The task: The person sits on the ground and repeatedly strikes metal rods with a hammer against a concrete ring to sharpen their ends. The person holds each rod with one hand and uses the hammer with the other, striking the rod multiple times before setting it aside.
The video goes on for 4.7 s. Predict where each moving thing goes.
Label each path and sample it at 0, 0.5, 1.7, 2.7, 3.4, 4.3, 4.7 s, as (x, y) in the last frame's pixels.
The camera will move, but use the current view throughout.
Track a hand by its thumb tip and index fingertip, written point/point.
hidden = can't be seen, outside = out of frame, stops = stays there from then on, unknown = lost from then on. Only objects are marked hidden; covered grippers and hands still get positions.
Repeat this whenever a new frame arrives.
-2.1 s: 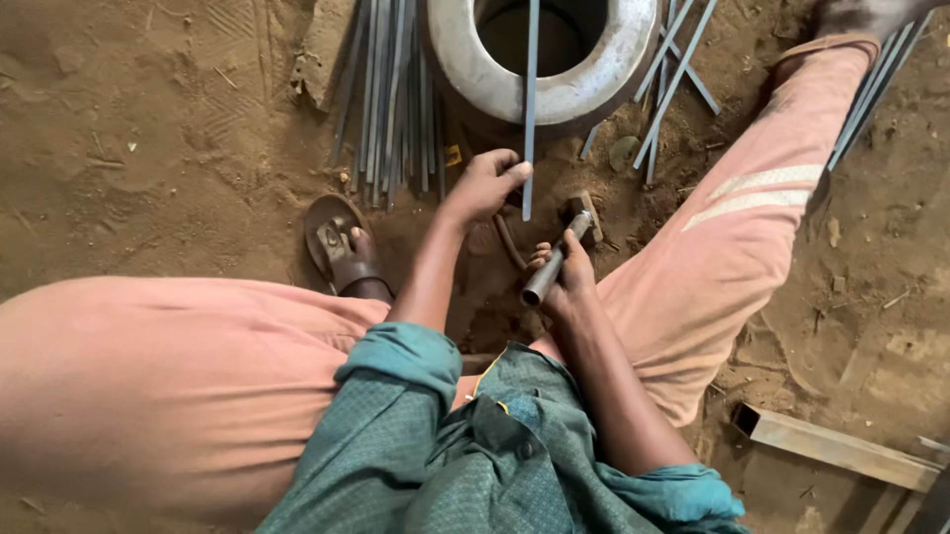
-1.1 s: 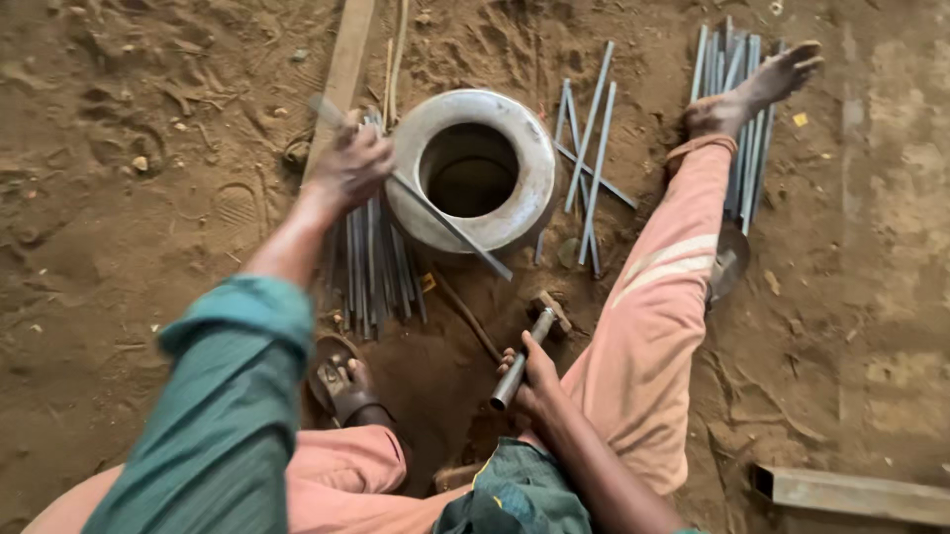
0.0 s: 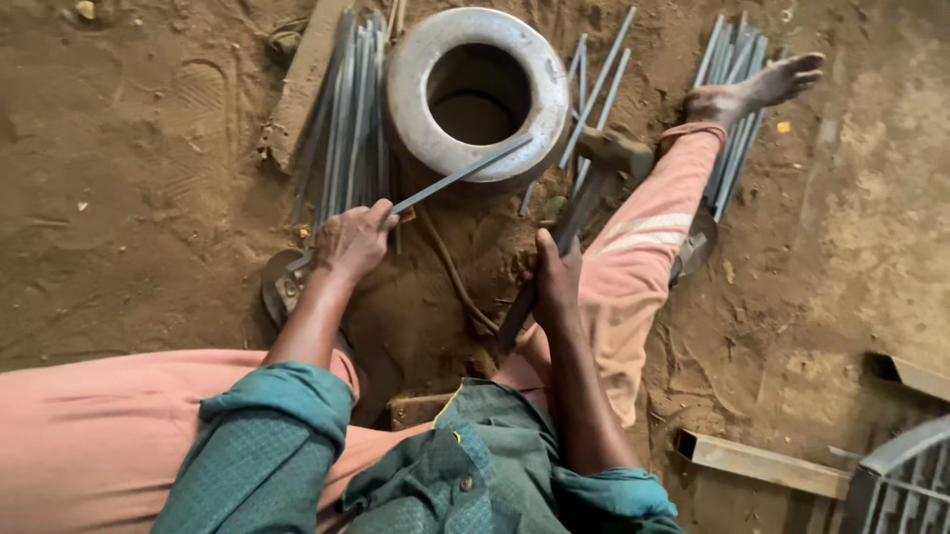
square metal rod: (411, 202) (413, 213) (423, 232) (429, 225) (427, 139) (397, 155) (411, 160)
hammer with metal handle: (572, 225) (687, 112) (742, 119) (573, 186) (553, 212) (501, 88) (554, 173)
left hand: (394, 214)/(384, 214) (396, 229)/(386, 221) (404, 247)/(392, 266) (405, 242)/(404, 253) (425, 156)/(432, 173) (388, 190)/(376, 178) (414, 182)/(403, 187)
right hand: (543, 229)/(553, 227) (629, 165)/(630, 144) (685, 186)/(661, 172) (564, 212)/(562, 220) (543, 231)/(540, 239) (483, 78)/(488, 83) (542, 200)/(542, 207)

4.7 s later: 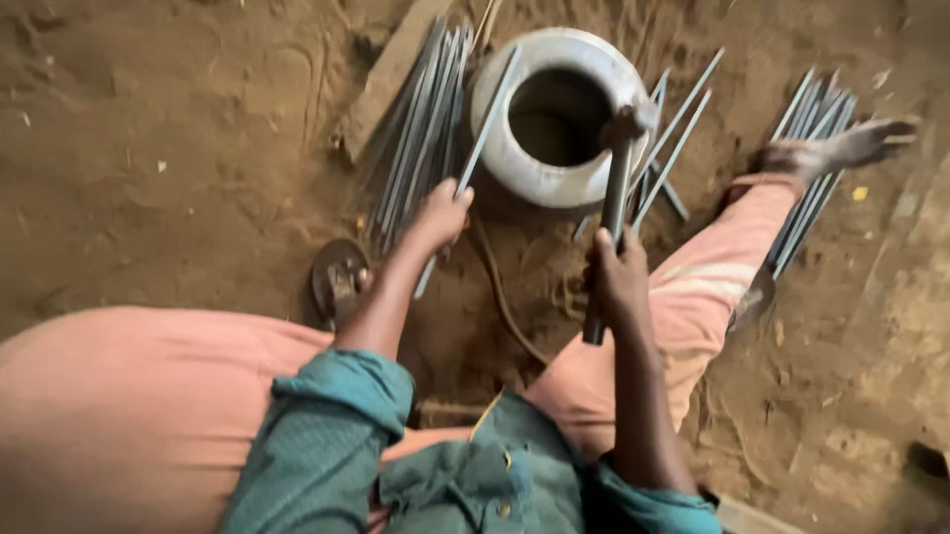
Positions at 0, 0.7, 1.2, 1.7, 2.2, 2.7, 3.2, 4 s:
square metal rod: (469, 168) (520, 145) (550, 135) (557, 124) (549, 122) (536, 145) (526, 133) (537, 137)
hammer with metal handle: (615, 205) (593, 248) (597, 247) (597, 248) (598, 247) (598, 246) (604, 250) (674, 104)
left hand: (469, 189)/(457, 192) (516, 161)/(533, 167) (534, 136)/(562, 146) (538, 123)/(573, 133) (547, 128)/(565, 134) (538, 189)/(546, 203) (506, 185)/(492, 195) (498, 199)/(492, 186)
right hand: (597, 229)/(596, 236) (573, 274)/(577, 280) (576, 271)/(577, 278) (578, 272)/(581, 279) (577, 271)/(580, 278) (576, 271)/(579, 278) (589, 260)/(585, 268) (648, 160)/(634, 163)

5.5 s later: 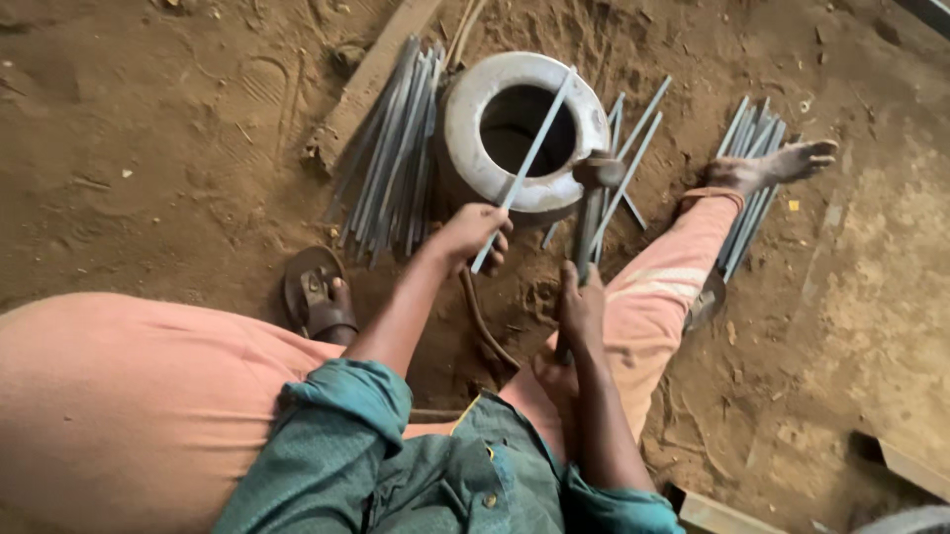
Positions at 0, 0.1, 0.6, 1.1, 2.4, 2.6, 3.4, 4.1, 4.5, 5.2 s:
square metal rod: (524, 169) (528, 164) (511, 149) (519, 142) (519, 146) (531, 141) (557, 147) stops
hammer with metal handle: (585, 240) (578, 238) (566, 244) (629, 171) (588, 240) (573, 247) (553, 275) stops
left hand: (503, 211)/(507, 230) (507, 205)/(516, 222) (481, 197)/(471, 199) (472, 200)/(472, 205) (493, 224)/(489, 232) (512, 206)/(514, 218) (555, 189)/(572, 208) (551, 180)/(574, 196) (553, 172)/(574, 196) (547, 183)/(581, 190)
right hand: (566, 265)/(565, 274) (563, 261)/(563, 273) (554, 266)/(552, 280) (600, 220)/(591, 223) (578, 255)/(578, 265) (556, 275)/(559, 282) (539, 278)/(542, 289) stops

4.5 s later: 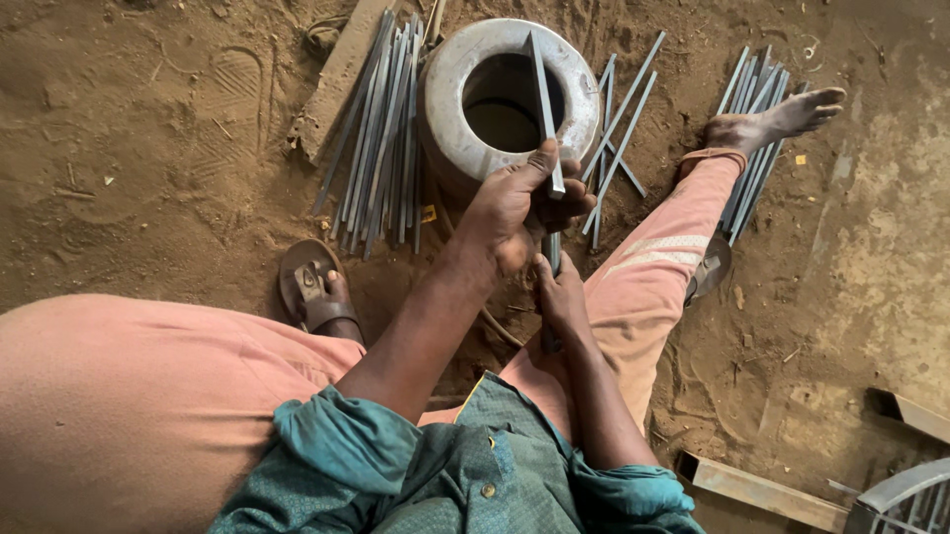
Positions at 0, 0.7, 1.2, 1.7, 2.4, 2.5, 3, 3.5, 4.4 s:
square metal rod: (546, 113) (541, 112) (543, 110) (547, 110) (548, 118) (548, 118) (546, 128) (529, 120) (524, 158)
hammer with metal handle: (554, 248) (554, 248) (553, 247) (553, 248) (550, 250) (550, 251) (548, 251) (546, 230) (672, 281)
left hand: (544, 145)/(568, 168) (539, 157)/(574, 162) (544, 152)/(569, 161) (544, 146)/(560, 170) (560, 158)/(551, 179) (561, 160)/(551, 178) (566, 174)/(547, 185) (525, 192)/(517, 211) (459, 137)/(442, 87)
right hand: (538, 255)/(541, 265) (540, 256)/(541, 263) (539, 256)/(541, 263) (539, 256)/(539, 262) (536, 255)/(536, 258) (536, 255)/(536, 258) (535, 254)/(536, 258) (535, 255)/(537, 264) (656, 293)/(629, 288)

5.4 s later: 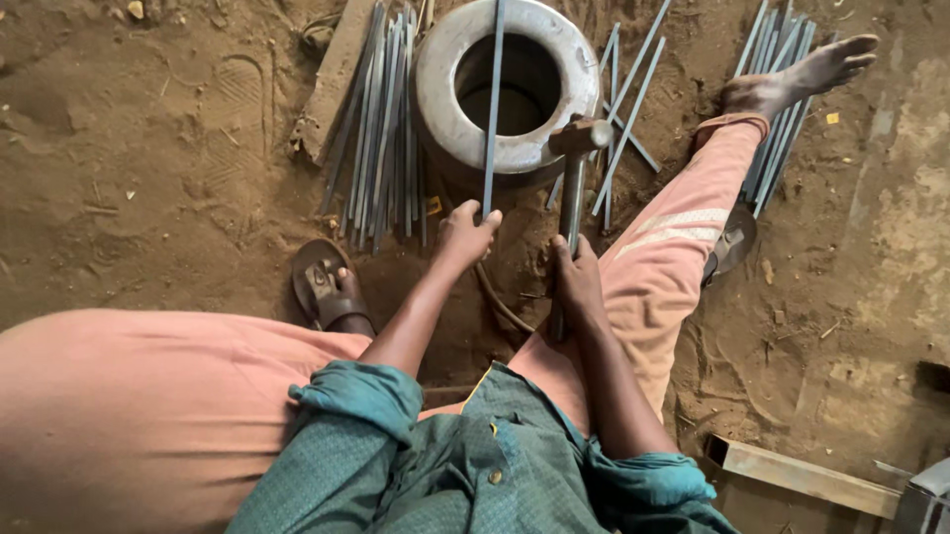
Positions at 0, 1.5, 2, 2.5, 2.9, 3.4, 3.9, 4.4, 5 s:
square metal rod: (493, 122) (508, 136) (506, 136) (504, 137) (501, 136) (502, 130) (508, 138) (511, 138) (500, 135)
hammer with metal handle: (573, 211) (558, 58) outside (604, 162) (584, 187) (588, 183) (609, 143) (586, 46) (588, 206)
left hand: (499, 214)/(487, 222) (506, 196)/(507, 215) (502, 201)/(502, 229) (500, 201)/(504, 229) (500, 200)/(504, 214) (504, 207)/(491, 217) (502, 189)/(502, 212) (500, 190)/(500, 208) (495, 206)/(497, 227)
right hand: (557, 235)/(556, 250) (549, 80)/(550, 108) outside (594, 194)/(594, 206) (572, 215)/(576, 225) (574, 209)/(573, 222) (601, 165)/(588, 185) (580, 59)/(576, 76) (574, 236)/(572, 245)

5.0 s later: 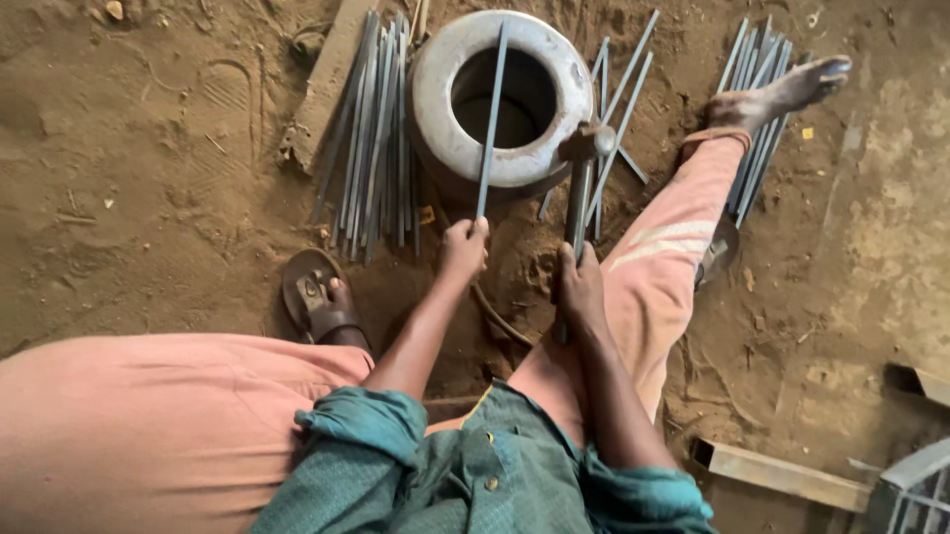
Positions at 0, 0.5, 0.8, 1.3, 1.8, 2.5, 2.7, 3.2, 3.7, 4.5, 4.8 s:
square metal rod: (490, 144) (518, 101) (519, 80) (529, 82) (503, 122) (507, 109) (514, 96) (512, 101) (507, 133) (521, 126) (531, 114)
hammer with metal handle: (577, 215) (574, 210) (574, 207) (575, 211) (579, 207) (552, 145) (596, 115) (571, 131) (583, 104) (563, 203) (561, 195)
left hand: (485, 213)/(487, 234) (513, 145)/(549, 143) (515, 120)/(550, 123) (528, 114)/(558, 127) (501, 179)/(506, 202) (499, 172)/(496, 194) (502, 168)/(503, 194) (498, 191)/(497, 219) (493, 223)/(486, 245) (495, 196)/(514, 225) (512, 173)/(545, 203)
right hand: (564, 245)/(562, 253) (559, 239)/(560, 250) (562, 238)/(561, 248) (562, 240)/(563, 248) (569, 237)/(566, 249) (548, 178)/(549, 190) (587, 163)/(578, 184) (563, 166)/(565, 183) (571, 139)/(569, 151) (552, 231)/(550, 242) (551, 241)/(547, 243)

